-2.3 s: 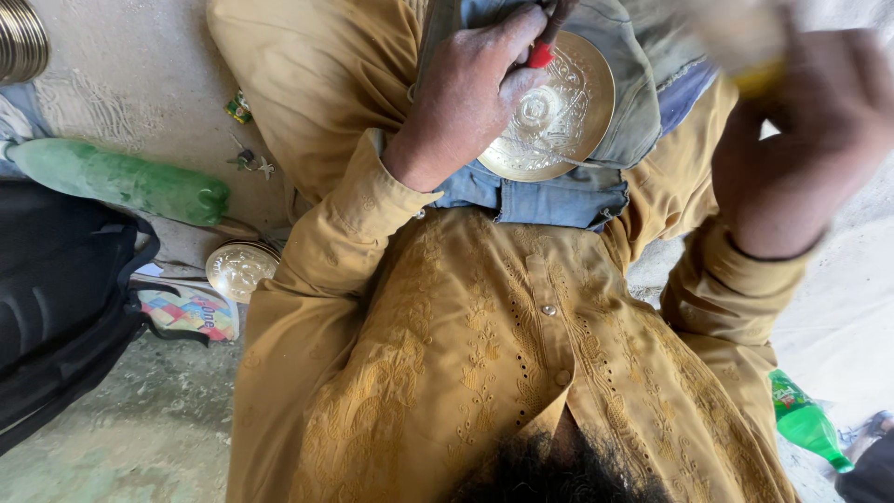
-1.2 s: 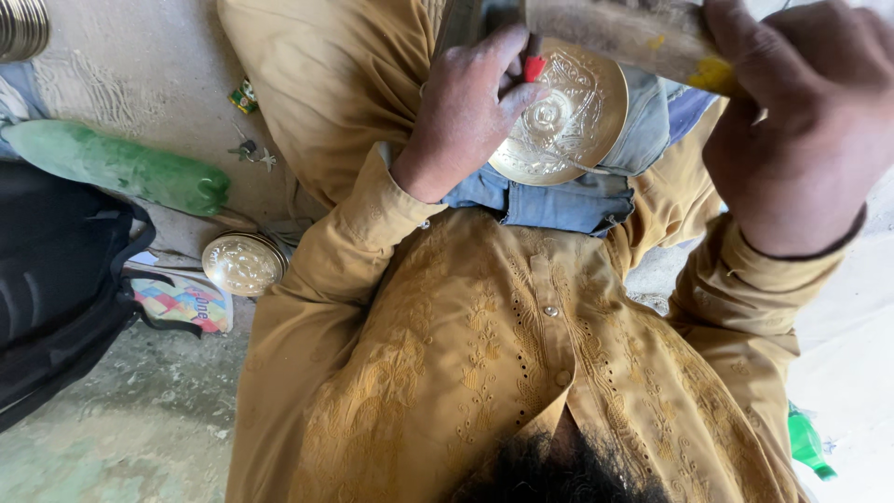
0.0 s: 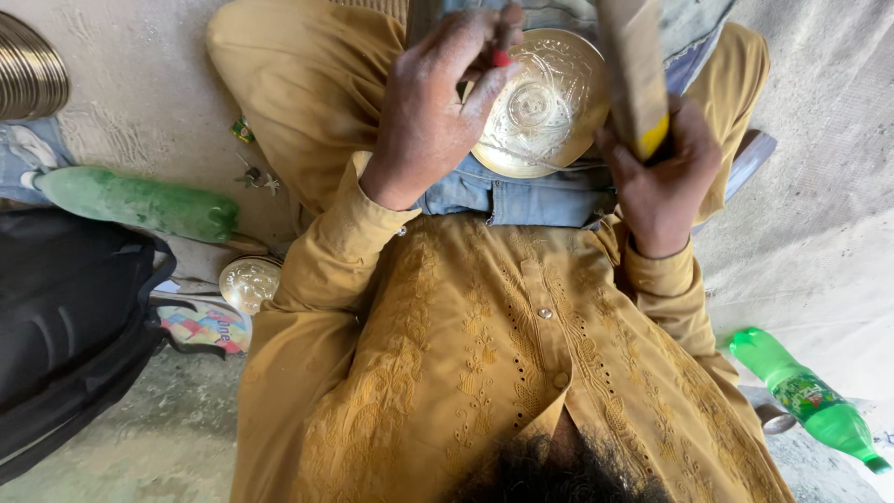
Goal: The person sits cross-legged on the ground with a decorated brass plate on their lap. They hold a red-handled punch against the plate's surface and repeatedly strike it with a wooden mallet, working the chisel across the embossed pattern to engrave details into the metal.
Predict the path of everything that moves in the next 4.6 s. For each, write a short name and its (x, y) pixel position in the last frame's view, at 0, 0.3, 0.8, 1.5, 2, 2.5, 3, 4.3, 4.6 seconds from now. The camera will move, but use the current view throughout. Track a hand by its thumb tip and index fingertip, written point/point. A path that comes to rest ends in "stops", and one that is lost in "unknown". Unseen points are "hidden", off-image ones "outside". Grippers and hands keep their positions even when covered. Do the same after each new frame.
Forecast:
red-handled metal punch: (501, 56) (524, 61) (551, 62) (546, 58) (539, 58) (529, 58) (519, 60) (495, 78) (494, 81)
wooden mallet stick with yellow band: (636, 77) (606, 81) (727, 74) (669, 61) (722, 42) (732, 21) (647, 28) outside (553, 25)
left hand: (519, 68)/(511, 39) (534, 76)/outside (552, 85)/(584, 13) (549, 79)/(563, 21) (547, 79)/(552, 19) (533, 79)/(534, 17) (531, 78)/(516, 40) (519, 93)/(493, 75) (519, 97)/(492, 85)
right hand: (602, 135)/(630, 113) (584, 139)/(614, 112) (677, 115)/(730, 72) (723, 102)/(748, 64) (758, 61)/(769, 25) (749, 55)/outside (739, 22)/outside (721, 31)/outside (711, 32)/outside

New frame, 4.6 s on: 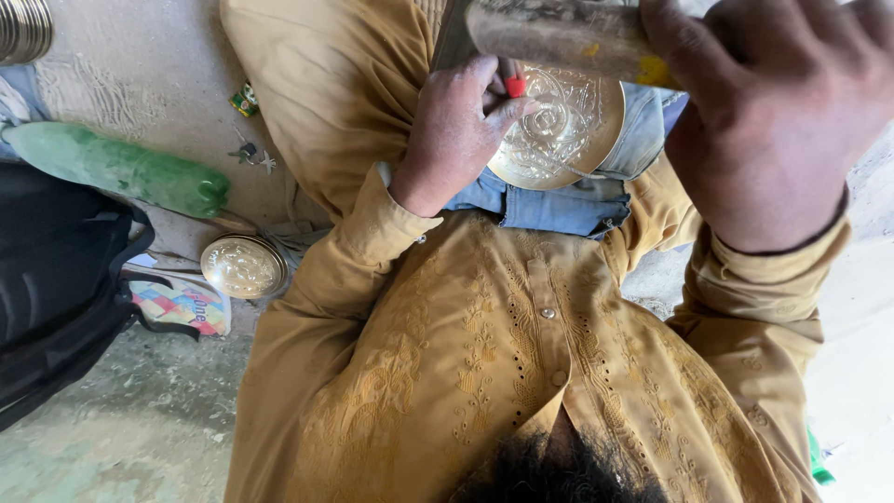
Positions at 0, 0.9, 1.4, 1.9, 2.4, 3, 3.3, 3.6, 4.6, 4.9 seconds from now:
red-handled metal punch: (514, 84) (492, 43) (519, 54) (513, 61) (507, 59) (511, 60) (513, 61) (523, 59) (556, 66) (563, 63)
wooden mallet stick with yellow band: (587, 38) (564, 145) (700, 80) (576, 38) (575, 34) (590, 33) (579, 37) (586, 28) (656, 44) (696, 46)
left hand: (536, 102)/(512, 87) (497, 50)/(493, 22) (546, 64)/(519, 41) (541, 67)/(509, 59) (534, 71)/(503, 58) (541, 73)/(510, 65) (543, 72)/(514, 59) (550, 78)/(522, 55) (573, 85)/(557, 58) (577, 86)/(563, 57)
right hand: (731, 63)/(680, 5) (566, 186)/(595, 143) (699, 118)/(743, 53) (737, 80)/(678, 29) (694, 52)/(659, 17) (716, 53)/(666, 12) (726, 39)/(673, 3) (741, 50)/(692, 14) (774, 109)/(737, 50) (776, 113)/(750, 32)

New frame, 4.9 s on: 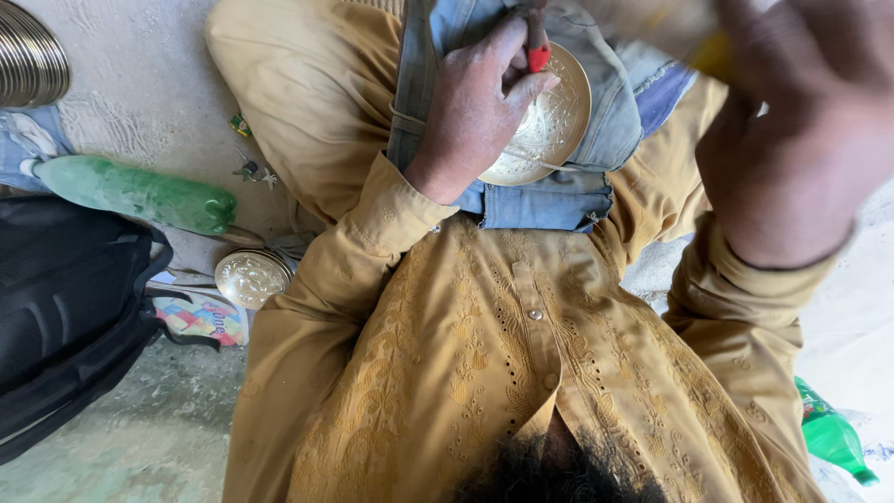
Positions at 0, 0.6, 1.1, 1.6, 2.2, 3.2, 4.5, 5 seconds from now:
red-handled metal punch: (539, 56) (548, 60) (548, 67) (559, 73) (568, 86) (575, 107) (574, 133) (570, 131)
wooden mallet stick with yellow band: (664, 25) (686, 33) (667, 52) (765, 61) (782, 87) (772, 118) (731, 181) (646, 166)
left hand: (555, 78)/(538, 49) (561, 82)/(547, 54) (558, 91)/(545, 66) (565, 98)/(551, 74) (573, 107)/(559, 83) (563, 123)/(600, 84) (558, 158)/(572, 135) (569, 132)/(587, 122)
right hand: (758, 88)/(714, 6) (769, 103)/(735, 20) (768, 75)/(740, 22) (768, 97)/(758, 43) (734, 125)/(759, 82) (692, 161)/(730, 129) (668, 199)/(707, 177) (640, 196)/(678, 173)

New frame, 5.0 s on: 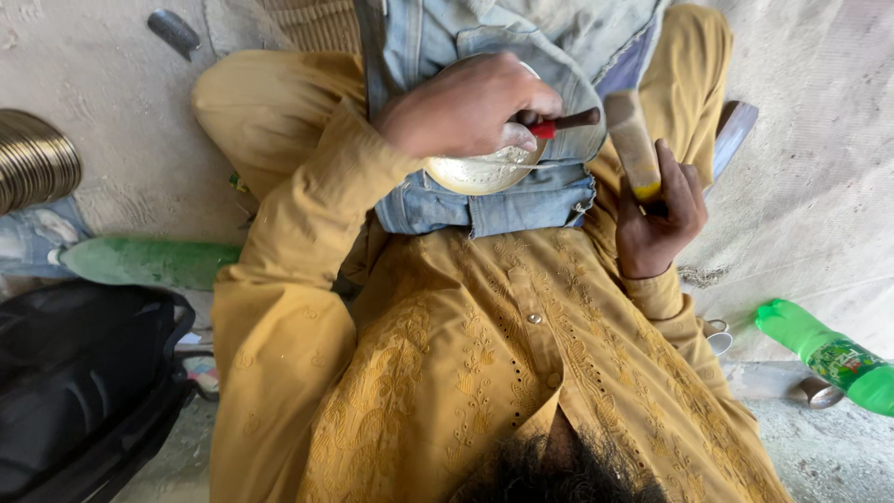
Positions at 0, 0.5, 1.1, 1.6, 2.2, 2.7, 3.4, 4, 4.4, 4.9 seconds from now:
red-handled metal punch: (545, 129) (503, 107) (445, 77) (509, 85) (520, 62) (526, 66) (539, 77) (550, 87) (554, 98) (555, 106)
wooden mallet stick with yellow band: (633, 148) (529, 92) (580, 50) (604, 24) outside (656, 6) (709, 27) (695, 65) (768, 51) (666, 105)
engraved brass plate: (485, 130) (482, 123) (491, 99) (490, 112) stops
left hand: (544, 130)/(560, 117) (440, 75)/(445, 56) (435, 91)/(435, 72) (519, 82)/(505, 63) (535, 81)/(516, 28) (537, 85)/(531, 31) (548, 100)/(545, 49) (553, 108)/(562, 63) (556, 116)/(564, 77) (548, 119)/(562, 94)
right hand: (634, 178)/(666, 149) (541, 123)/(559, 107) (563, 93)/(586, 76) (583, 78)/(610, 38) (690, 46)/outside (743, 30)/outside (729, 63)/outside (709, 98)/(725, 48) (695, 125)/(720, 83) (681, 147)/(700, 102)

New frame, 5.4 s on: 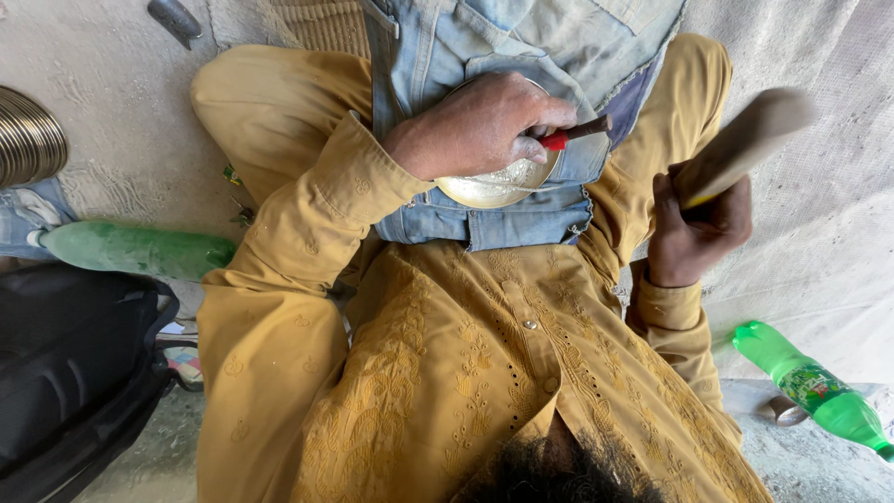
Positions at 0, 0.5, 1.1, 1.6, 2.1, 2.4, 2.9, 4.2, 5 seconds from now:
red-handled metal punch: (556, 140) (554, 152) (534, 124) (465, 105) (524, 99) (527, 103) (535, 108) (547, 117) (554, 135)
wooden mallet stick with yellow band: (738, 149) (643, 172) (659, 171) (570, 72) (626, 78) (681, 73) (645, 94) (742, 93) (734, 137)
left hand: (548, 162)/(552, 132) (536, 168)/(572, 140) (541, 134)/(558, 105) (483, 123)/(471, 87) (528, 118)/(527, 54) (532, 125)/(527, 68) (539, 127)/(540, 70) (547, 135)/(568, 82) (547, 154)/(566, 125)
right hand: (662, 178)/(688, 158) (642, 190)/(667, 171) (604, 180)/(638, 168) (562, 73)/(595, 63) (636, 117)/(683, 57) (671, 111)/(725, 60) (700, 108)/(706, 77) (683, 145)/(709, 105) (661, 175)/(685, 148)

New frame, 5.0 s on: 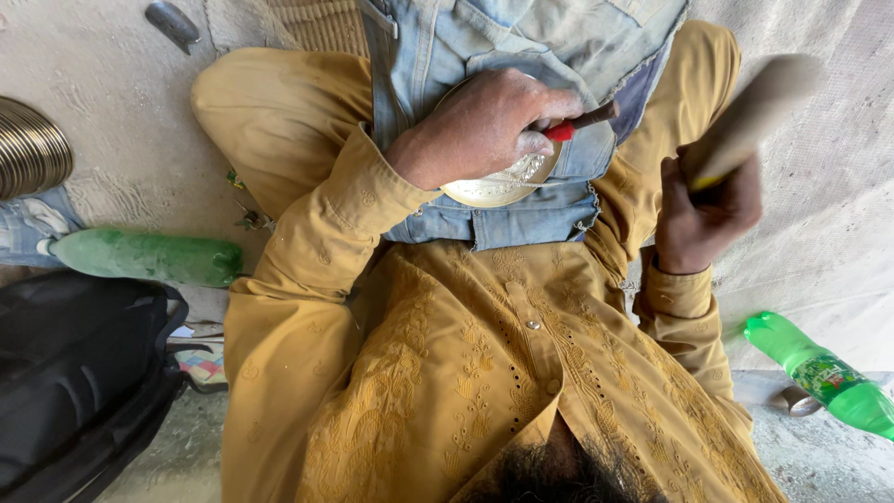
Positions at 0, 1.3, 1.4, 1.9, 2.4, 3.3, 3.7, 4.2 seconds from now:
red-handled metal punch: (562, 130) (555, 149) (551, 144) (268, 26) (330, 9) (314, 64) (476, 54) (486, 51)
wooden mallet stick with yellow band: (747, 126) (731, 173) (630, 148) (696, 105) (715, 99) (708, 85) (682, 89) (613, 77)
left hand: (555, 150)/(575, 119) (536, 171)/(561, 147) (549, 159)/(574, 133) outside outside (343, 64)/(309, 48) (490, 63)/(493, 22) (491, 63)/(508, 14)
right hand: (672, 166)/(696, 139) (640, 184)/(675, 163) (624, 184)/(653, 150) (647, 159)/(667, 130) (659, 151)/(671, 120) (654, 141)/(685, 110) (645, 152)/(712, 103) (644, 125)/(664, 84)

